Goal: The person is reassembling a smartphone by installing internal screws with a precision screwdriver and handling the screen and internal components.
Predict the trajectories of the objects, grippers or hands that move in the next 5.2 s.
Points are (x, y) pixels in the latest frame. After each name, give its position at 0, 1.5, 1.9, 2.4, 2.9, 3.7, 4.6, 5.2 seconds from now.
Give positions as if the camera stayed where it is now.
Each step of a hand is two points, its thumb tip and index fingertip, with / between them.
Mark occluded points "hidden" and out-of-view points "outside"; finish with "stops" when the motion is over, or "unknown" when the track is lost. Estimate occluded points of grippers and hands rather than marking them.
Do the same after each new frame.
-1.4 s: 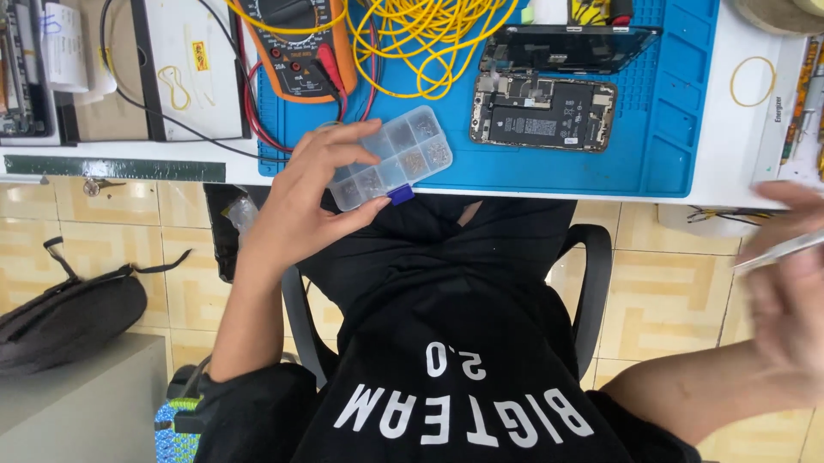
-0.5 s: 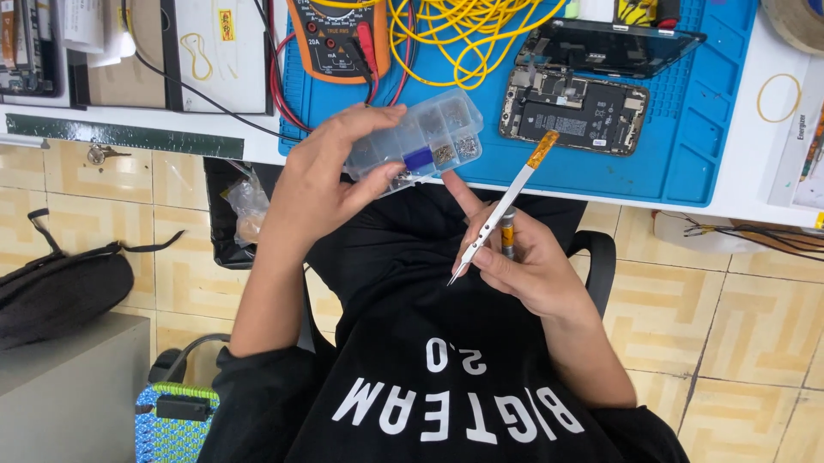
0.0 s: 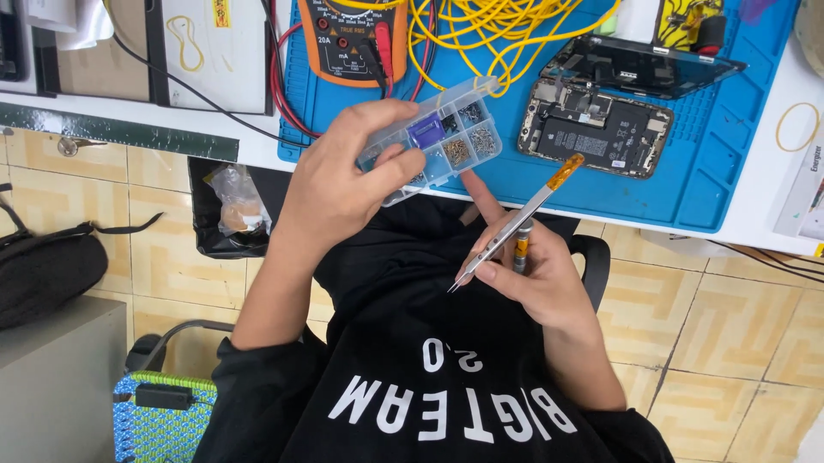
clear plastic screw organizer box: (435, 144) (461, 154) (461, 154) (464, 153) (464, 151) (465, 148) (454, 140) (447, 137)
metal tweezers with orange tape: (519, 220) (459, 189) (464, 186) (471, 177) (471, 174) (507, 117) (507, 112) (525, 132)
yellow and silver precision screwdriver: (521, 247) (464, 220) (466, 216) (460, 199) (455, 192) (532, 141) (535, 134) (546, 153)
left hand: (408, 160)/(416, 125) (431, 183)/(420, 103) (430, 186)/(420, 103) (422, 198)/(420, 104) (424, 197)/(419, 103) (436, 200)/(420, 97) (405, 146)/(404, 135) (394, 126)/(407, 132)
right hand: (478, 262)/(478, 256) (421, 187)/(432, 162) (421, 180)/(430, 159) (424, 170)/(432, 152) (424, 165)/(429, 150) (495, 131)/(490, 140) (506, 126)/(501, 142) (517, 146)/(523, 161)

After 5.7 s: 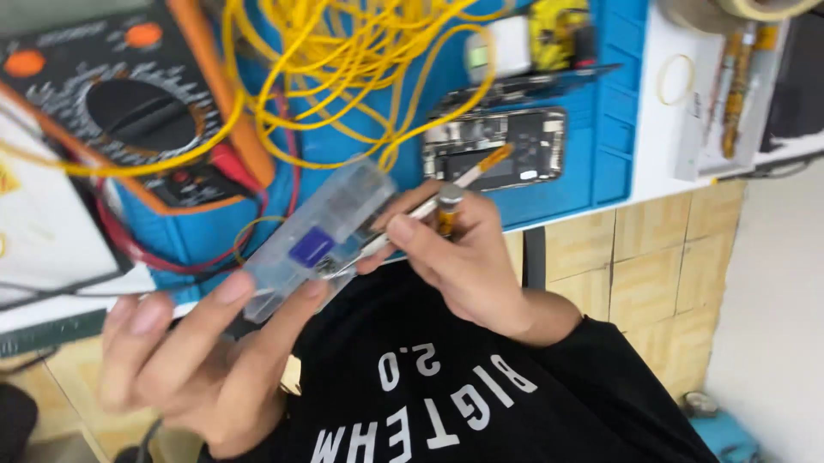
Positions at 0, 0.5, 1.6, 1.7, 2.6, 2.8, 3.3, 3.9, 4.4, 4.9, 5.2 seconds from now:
metal tweezers with orange tape: (422, 210) (696, 126) (664, 119) stops
yellow and silver precision screwdriver: (447, 216) (716, 168) (698, 357) (692, 368) (654, 372) (659, 374) (649, 367) (648, 365) (641, 358) (634, 348) (640, 358)
tiny screw: hidden hidden hidden hidden (579, 436) (578, 434) (575, 431) (570, 427) (569, 425) (565, 418) (563, 413)
left hand: (276, 358)/(314, 300) outside/(519, 457) (577, 423)/(568, 401) (582, 433)/(573, 410) (583, 448)/(573, 436) (583, 448)/(571, 434) (577, 446)/(566, 430) (573, 441)/(564, 424) (572, 439)/(562, 422) (566, 429)/(558, 416) (565, 423)/(556, 413)
right hand: (395, 224)/(381, 232) (681, 153)/(696, 187) (645, 376)/(787, 321) (634, 381)/(783, 344) (588, 381)/(741, 357) (592, 382)/(743, 359) (589, 375)/(737, 351) (591, 377)/(732, 347) (584, 371)/(721, 339) (586, 367)/(712, 325) (585, 366)/(729, 347)

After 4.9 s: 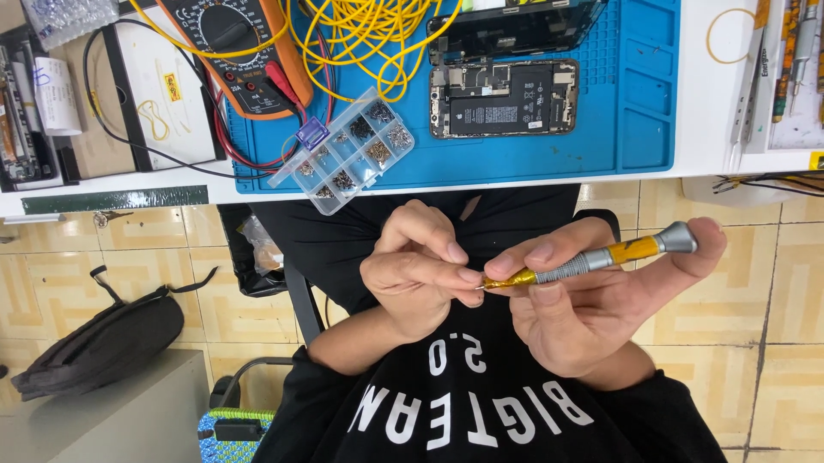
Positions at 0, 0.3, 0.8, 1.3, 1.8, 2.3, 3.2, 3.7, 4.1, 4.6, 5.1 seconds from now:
yellow and silver precision screwdriver: (592, 260) (596, 271) (597, 271) (597, 273) (598, 272) (598, 269) (497, 20) (468, 6) (465, 11) (459, 24) (452, 34)
tiny screw: (480, 288) (480, 284) (482, 281) (484, 278) (485, 274) (485, 272) hidden hidden hidden hidden hidden
left hand: (480, 300)/(473, 283) (481, 296)/(472, 281) (484, 293)/(474, 277) (483, 292)/(473, 274) (489, 288)/(473, 271) (488, 289)/(475, 269) (486, 129)/(470, 93) (469, 114)/(466, 85) (466, 114)/(466, 85) (465, 114)/(467, 84) (458, 113)/(465, 79)
right hand: (540, 277)/(686, 239) (542, 279)/(699, 261) (546, 278)/(700, 264) (545, 276)/(697, 271) (547, 273)/(700, 277) (550, 272)/(699, 271) (483, 45)/outside (463, 35)/outside (463, 38)/outside (467, 54)/outside (466, 56)/(457, 9)

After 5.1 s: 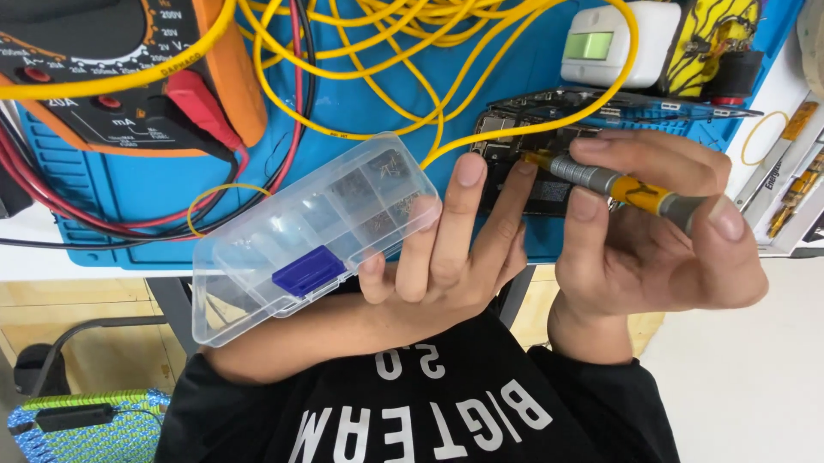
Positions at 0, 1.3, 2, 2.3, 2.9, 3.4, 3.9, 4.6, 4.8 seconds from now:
clear plastic screw organizer box: (315, 238) (315, 238) (315, 238) (344, 232) (329, 227) (335, 222) (331, 238) stops
yellow and silver precision screwdriver: (610, 184) (603, 193) (647, 252) (535, 369) (316, 317) (305, 312) (436, 248) (437, 234) (440, 233)
left hand: (519, 224)/(527, 163) (496, 221)/(525, 166) (352, 328)/(308, 327) (328, 308)/(274, 295) (306, 313)/(238, 275) (309, 311)/(236, 276) (261, 294)/(238, 301) (240, 297)/(232, 292) (229, 286)/(236, 285)
right hand: (591, 194)/(701, 223) (586, 193)/(690, 225) (600, 227)/(685, 273) (492, 334)/(606, 424) (300, 280)/(329, 380) (297, 276)/(310, 381) (380, 255)/(520, 242) (381, 259)/(540, 189) (386, 257)/(541, 188)

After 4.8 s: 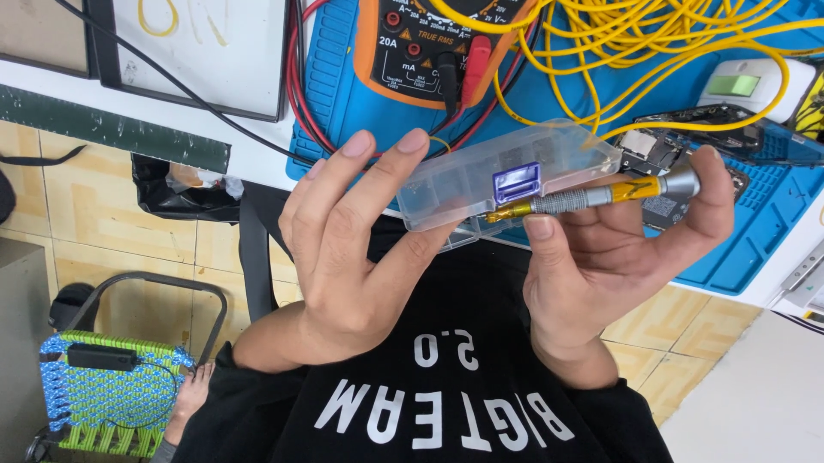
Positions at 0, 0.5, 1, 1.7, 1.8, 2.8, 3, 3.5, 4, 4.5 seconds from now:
clear plastic screw organizer box: (505, 181) (497, 184) (480, 188) stops
yellow and silver precision screwdriver: (595, 195) (625, 202) (635, 285) (735, 329) (769, 355) (814, 427) (811, 427) (809, 425) (809, 423) (801, 407)
tiny screw: hidden hidden hidden (675, 428) (678, 422) (676, 398) (676, 396) (676, 394) (673, 388) (662, 375)
left hand: (450, 189)/(453, 190) (457, 179)/(453, 193) (615, 414)/(625, 403) (655, 417)/(673, 431) (657, 413)/(676, 425) (663, 386)/(677, 390) (661, 384)/(680, 392) (662, 385)/(676, 388) (657, 380)/(675, 382) (660, 375)/(676, 380)
right hand: (537, 211)/(700, 167) (580, 224)/(722, 155) (655, 328)/(669, 201) (713, 371)/(823, 281) (731, 380)/outside (709, 377)/outside (712, 372)/outside (702, 366)/outside (691, 358)/outside (696, 354)/outside

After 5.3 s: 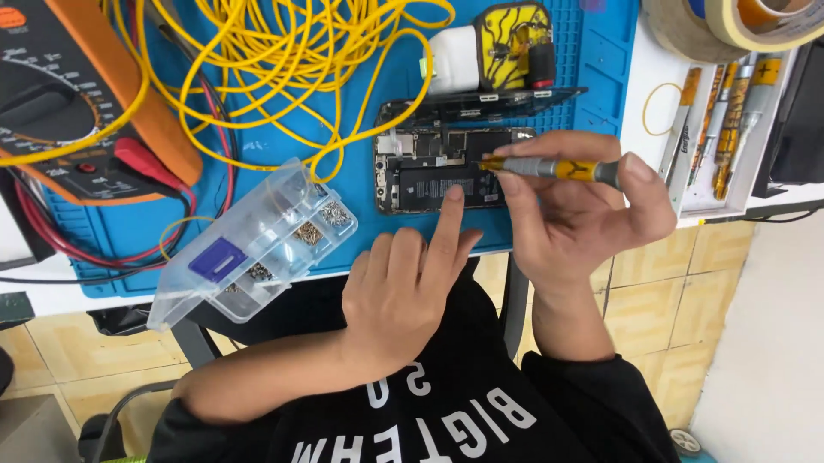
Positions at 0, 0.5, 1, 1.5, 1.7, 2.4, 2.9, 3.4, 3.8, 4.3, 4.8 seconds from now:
clear plastic screw organizer box: (255, 246) (255, 246) (255, 246) (255, 246) (255, 246) (255, 246) (255, 246) (255, 246) (277, 265) (278, 256) (287, 246)
yellow and silver precision screwdriver: (551, 168) (534, 142) (527, 146) (516, 158) (512, 167) (520, 156) (515, 162) (505, 172) (523, 178) (822, 183) (790, 184)
left hand: (480, 235)/(454, 195) (478, 210)/(455, 172) (477, 210)/(455, 171) (477, 207)/(455, 170) (477, 206)/(453, 168) (472, 207)/(452, 168) (477, 211)/(459, 176) (281, 365)/(183, 313) (288, 340)/(225, 326) (295, 318)/(320, 311) (320, 298)/(313, 286)
right hand: (511, 163)/(623, 169) (499, 146)/(582, 128) (499, 146)/(575, 131) (493, 167)/(557, 162) (506, 188)/(558, 182) (519, 172)/(575, 151) (508, 172)/(562, 165) (492, 171)/(530, 155) (498, 175)/(551, 169) (787, 171)/outside (759, 199)/(823, 146)

